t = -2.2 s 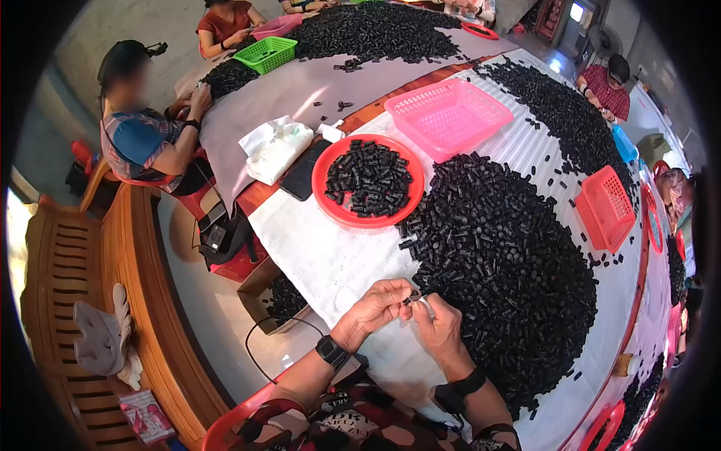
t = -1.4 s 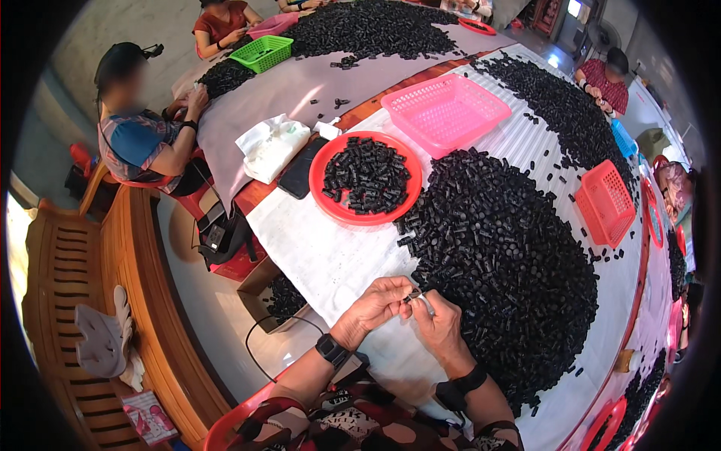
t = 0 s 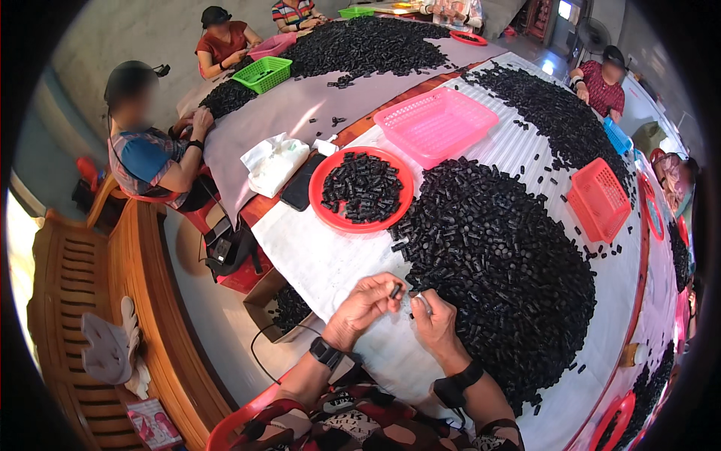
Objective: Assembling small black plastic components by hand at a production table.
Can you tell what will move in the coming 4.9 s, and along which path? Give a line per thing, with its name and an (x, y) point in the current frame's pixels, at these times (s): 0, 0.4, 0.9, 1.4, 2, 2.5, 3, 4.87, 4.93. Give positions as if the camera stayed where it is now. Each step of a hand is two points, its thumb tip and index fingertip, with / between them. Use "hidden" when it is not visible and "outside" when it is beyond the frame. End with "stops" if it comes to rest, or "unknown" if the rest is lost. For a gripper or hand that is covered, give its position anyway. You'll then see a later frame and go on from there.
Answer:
small black plastic component: hidden hidden (410, 278) (412, 292) (414, 301) (413, 301) (404, 293) (403, 299) (403, 299)
left hand: (390, 284)/(403, 287) (370, 237)/(370, 231) (408, 284)/(413, 273) (401, 287)/(412, 284) (404, 296)/(409, 295) (405, 300)/(409, 292) (395, 289)/(405, 285) (396, 290)/(410, 294) (396, 290)/(410, 294)

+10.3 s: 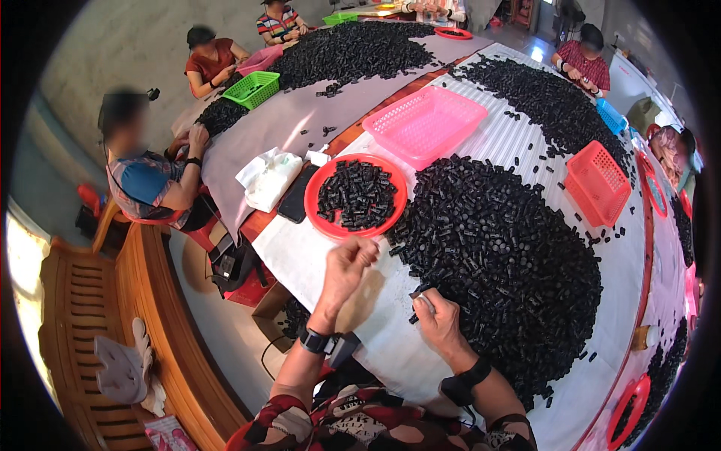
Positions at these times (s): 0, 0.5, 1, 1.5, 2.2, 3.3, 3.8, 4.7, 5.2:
left hand: (374, 249)/(374, 248) (353, 259)/(359, 246) (368, 266)/(366, 261) (392, 258)/(396, 247) (393, 290)/(407, 293) (397, 293)/(408, 299) (397, 293)/(406, 300) (398, 293)/(408, 297) (397, 291)/(410, 291)

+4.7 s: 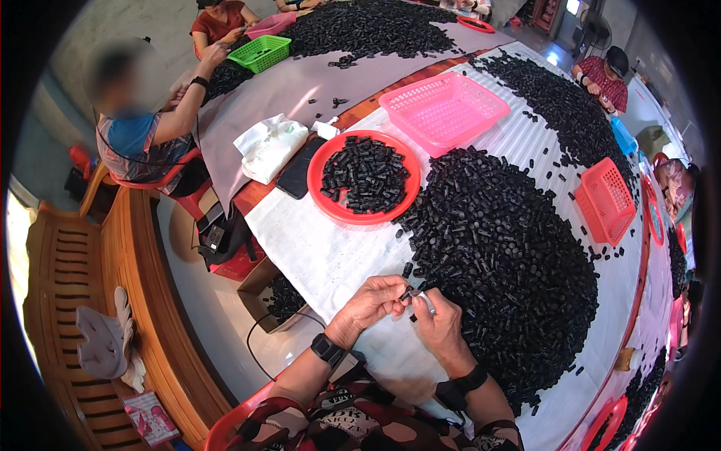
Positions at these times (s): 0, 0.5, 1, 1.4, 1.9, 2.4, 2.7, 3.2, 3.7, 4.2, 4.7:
left hand: (401, 286)/(411, 291) (400, 284)/(414, 285) (400, 285)/(414, 287) (400, 285)/(413, 284) (394, 276)/(411, 281) (390, 274)/(408, 282) (396, 284)/(411, 281) (397, 283)/(411, 282) (398, 286)/(412, 285) stops

